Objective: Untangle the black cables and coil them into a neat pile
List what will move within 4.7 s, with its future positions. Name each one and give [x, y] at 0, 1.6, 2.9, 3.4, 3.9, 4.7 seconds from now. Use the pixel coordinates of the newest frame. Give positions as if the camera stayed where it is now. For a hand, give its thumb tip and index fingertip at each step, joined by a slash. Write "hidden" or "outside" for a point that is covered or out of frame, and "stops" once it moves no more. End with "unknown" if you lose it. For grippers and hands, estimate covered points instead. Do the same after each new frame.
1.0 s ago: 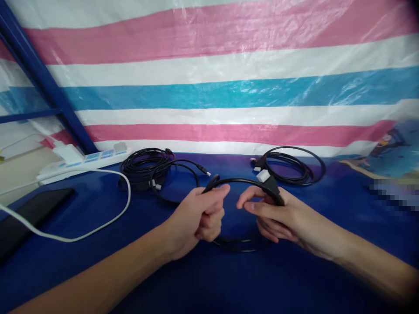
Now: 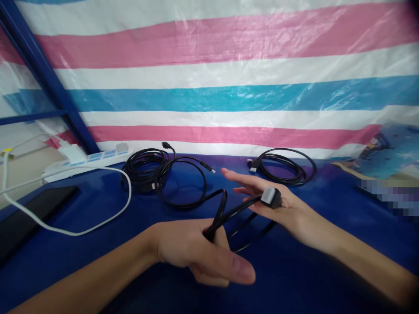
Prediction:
black HDMI cable: [237, 220] [272, 205] [317, 184] [304, 181] [264, 208] [248, 195]
left hand: [268, 266]/[191, 254] [160, 162]/[153, 167] [104, 144]/[104, 147] [141, 153]/[132, 165] [260, 200]/[250, 169] [242, 185]/[236, 204]
right hand: [243, 200]/[225, 175] [265, 178]/[263, 183] [324, 163]/[326, 161] [314, 161]/[323, 172] [258, 185]/[259, 190] [251, 182]/[250, 194]

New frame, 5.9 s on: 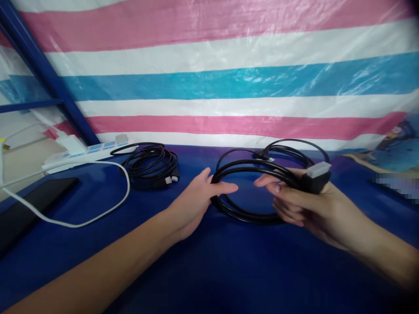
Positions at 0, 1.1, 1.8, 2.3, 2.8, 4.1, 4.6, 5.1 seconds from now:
black HDMI cable: [257, 190] [251, 211] [257, 241] [265, 215] [338, 146] [293, 157] [291, 159] [288, 161]
left hand: [239, 184]/[231, 174] [246, 180]/[232, 203] [244, 172]/[220, 208] [229, 161]/[207, 195] [216, 176]/[217, 182] [216, 191]/[218, 200] stops
right hand: [268, 183]/[256, 182] [254, 186]/[249, 194] [251, 203]/[275, 231] [294, 220]/[302, 242] [319, 150]/[361, 172] [264, 146]/[274, 138] unknown

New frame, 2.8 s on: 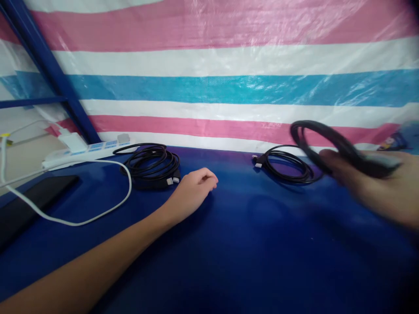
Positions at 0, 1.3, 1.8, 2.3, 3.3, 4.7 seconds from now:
black HDMI cable: [335, 154] [291, 162] [289, 164] [286, 166] hidden [296, 164]
left hand: [218, 178]/[218, 185] [218, 193]/[219, 202] [218, 194]/[218, 203] [217, 194]/[218, 204] [216, 198]/[217, 207] [152, 136]/[152, 133]
right hand: [317, 157]/[357, 179] [264, 151]/[273, 144] unknown

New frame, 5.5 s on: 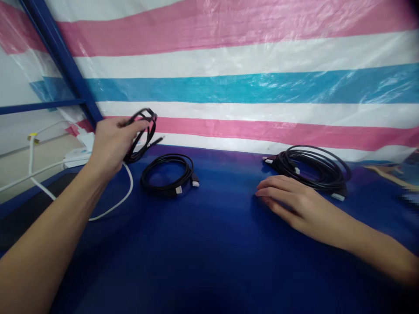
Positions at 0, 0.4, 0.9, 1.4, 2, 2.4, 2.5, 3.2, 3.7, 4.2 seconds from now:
black HDMI cable: [141, 135] [198, 134] [258, 204] [259, 215] [252, 186] [249, 183] [256, 185] [243, 221] [248, 240] [247, 247]
left hand: [150, 122]/[143, 132] [171, 86]/[190, 114] [230, 165]/[234, 180] [234, 172]/[236, 178] [227, 159]/[241, 164] [235, 214]/[265, 177] [230, 214]/[260, 190] [226, 180]/[217, 186] [235, 185]/[237, 185] [244, 198]/[233, 188]
right hand: [266, 199]/[255, 197] [268, 181]/[256, 166] [267, 185]/[270, 194] [267, 187]/[260, 165] [275, 165]/[265, 172] [282, 165]/[274, 173] [293, 159]/[284, 167] [308, 155]/[297, 165] [261, 195]/[255, 195] [259, 198]/[252, 200]

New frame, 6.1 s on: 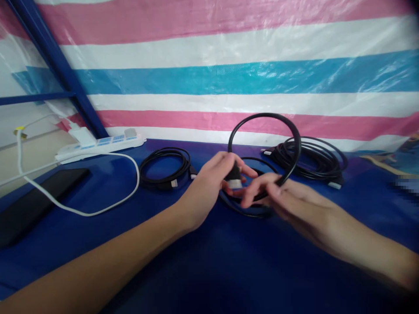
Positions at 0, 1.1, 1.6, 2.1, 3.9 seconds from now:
black HDMI cable: [259, 170] [270, 184] [266, 196] [278, 185] [290, 207]
left hand: [232, 154]/[241, 169] [253, 174]/[253, 172] [315, 229]/[283, 217] [279, 204]/[280, 213] [239, 160]/[256, 174]
right hand: [268, 181]/[252, 194] [301, 164]/[289, 181] [265, 219]/[260, 188] [275, 185]/[266, 175] [234, 251]/[215, 227]

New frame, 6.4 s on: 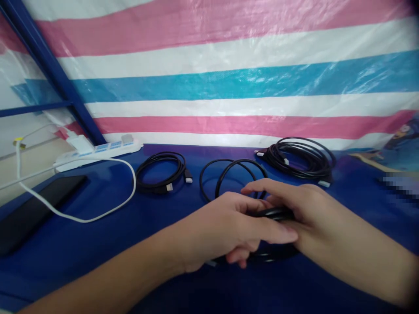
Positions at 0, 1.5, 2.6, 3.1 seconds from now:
black HDMI cable: [252, 214] [251, 176] [256, 217] [258, 211]
left hand: [305, 225]/[280, 241] [235, 166]/[236, 186] [257, 192]/[249, 227] [253, 206]/[253, 206]
right hand: [266, 220]/[243, 200] [275, 167]/[283, 209] [258, 208]/[278, 220] [251, 197]/[241, 181]

